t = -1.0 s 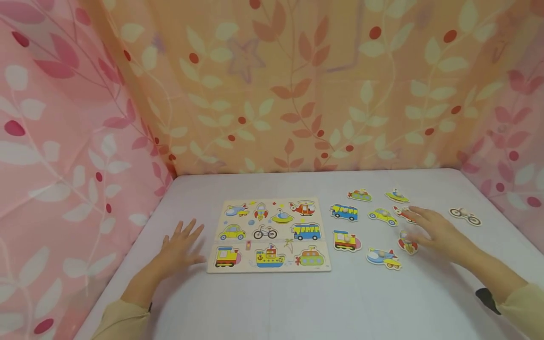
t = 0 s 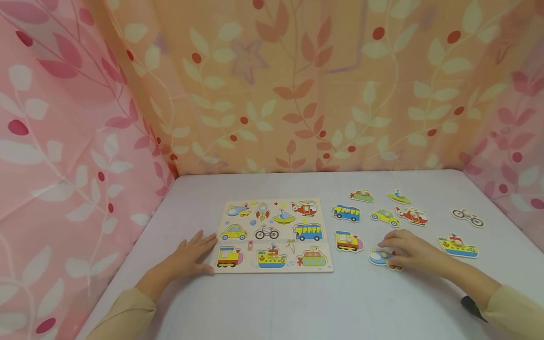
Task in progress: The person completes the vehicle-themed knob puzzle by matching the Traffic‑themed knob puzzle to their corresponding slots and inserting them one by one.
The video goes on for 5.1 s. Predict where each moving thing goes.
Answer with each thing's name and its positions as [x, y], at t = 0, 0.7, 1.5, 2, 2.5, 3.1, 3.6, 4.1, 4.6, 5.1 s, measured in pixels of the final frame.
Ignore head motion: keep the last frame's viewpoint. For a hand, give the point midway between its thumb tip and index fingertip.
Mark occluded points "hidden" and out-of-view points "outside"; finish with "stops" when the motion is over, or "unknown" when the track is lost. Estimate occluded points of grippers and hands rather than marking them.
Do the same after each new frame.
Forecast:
blue and yellow airplane puzzle piece: [385, 259] [385, 258] [369, 244] [354, 239] [341, 236] [331, 232] [325, 229] [323, 229] [317, 224] [312, 221]
right hand: [383, 257] [380, 260] [364, 244] [351, 238] [337, 236] [327, 232] [322, 229] [319, 228] [313, 224] [309, 220]

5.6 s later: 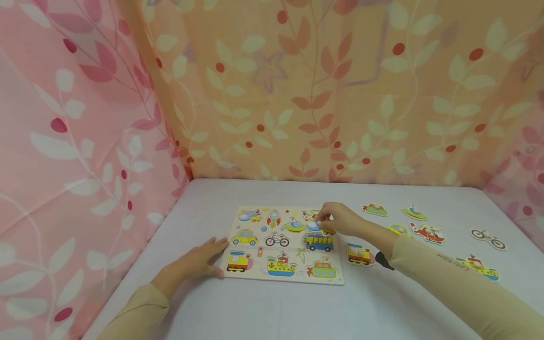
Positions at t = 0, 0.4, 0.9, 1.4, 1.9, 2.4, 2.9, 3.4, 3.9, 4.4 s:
blue and yellow airplane puzzle piece: [320, 227] [314, 225] [303, 222] [290, 220] [280, 219] [273, 219] [266, 218] [258, 218] [253, 217] [249, 216]
right hand: [317, 226] [310, 224] [299, 220] [287, 218] [276, 217] [269, 218] [261, 216] [254, 215] [250, 213] [246, 213]

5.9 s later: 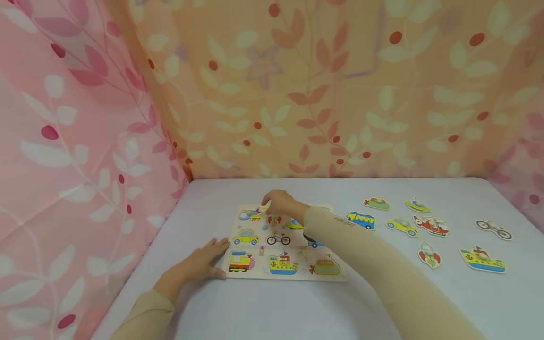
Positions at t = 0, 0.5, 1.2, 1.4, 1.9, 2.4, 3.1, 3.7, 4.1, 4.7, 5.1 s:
right hand: [263, 211] [283, 208] [310, 211] [317, 210] [340, 213] [360, 215] [388, 221] [415, 237] [426, 245] [430, 256] [426, 256]

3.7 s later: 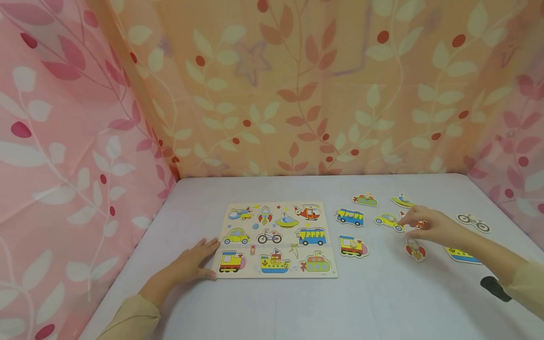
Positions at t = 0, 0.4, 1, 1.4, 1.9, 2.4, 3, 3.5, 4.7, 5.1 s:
red-finned rocket puzzle piece: [415, 249] [415, 249] [415, 249] [415, 249] [415, 249] [411, 240] [390, 228] [375, 222] [335, 214] [324, 214]
right hand: [402, 233] [413, 240] [416, 250] [413, 250] [413, 250] [410, 241] [387, 230] [373, 223] [332, 214] [322, 213]

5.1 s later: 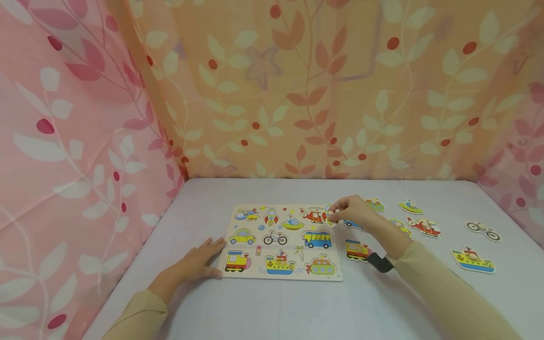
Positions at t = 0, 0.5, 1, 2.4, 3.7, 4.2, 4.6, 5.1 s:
red-finned rocket puzzle piece: [330, 216] [322, 214] [316, 214] [290, 214] [273, 217] stops
right hand: [328, 216] [320, 214] [314, 214] [289, 215] [273, 216] [269, 215] stops

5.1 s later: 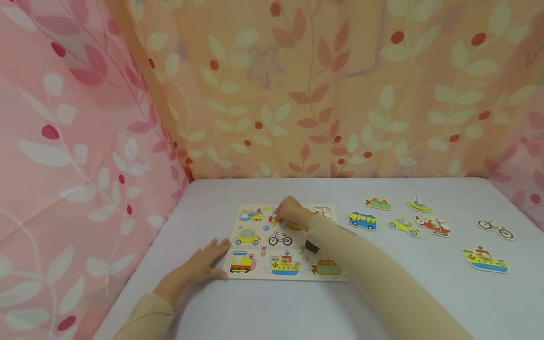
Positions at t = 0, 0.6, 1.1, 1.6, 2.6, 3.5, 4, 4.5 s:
right hand: [274, 218] [291, 215] [315, 212] [334, 215] [385, 203] [423, 195] unknown

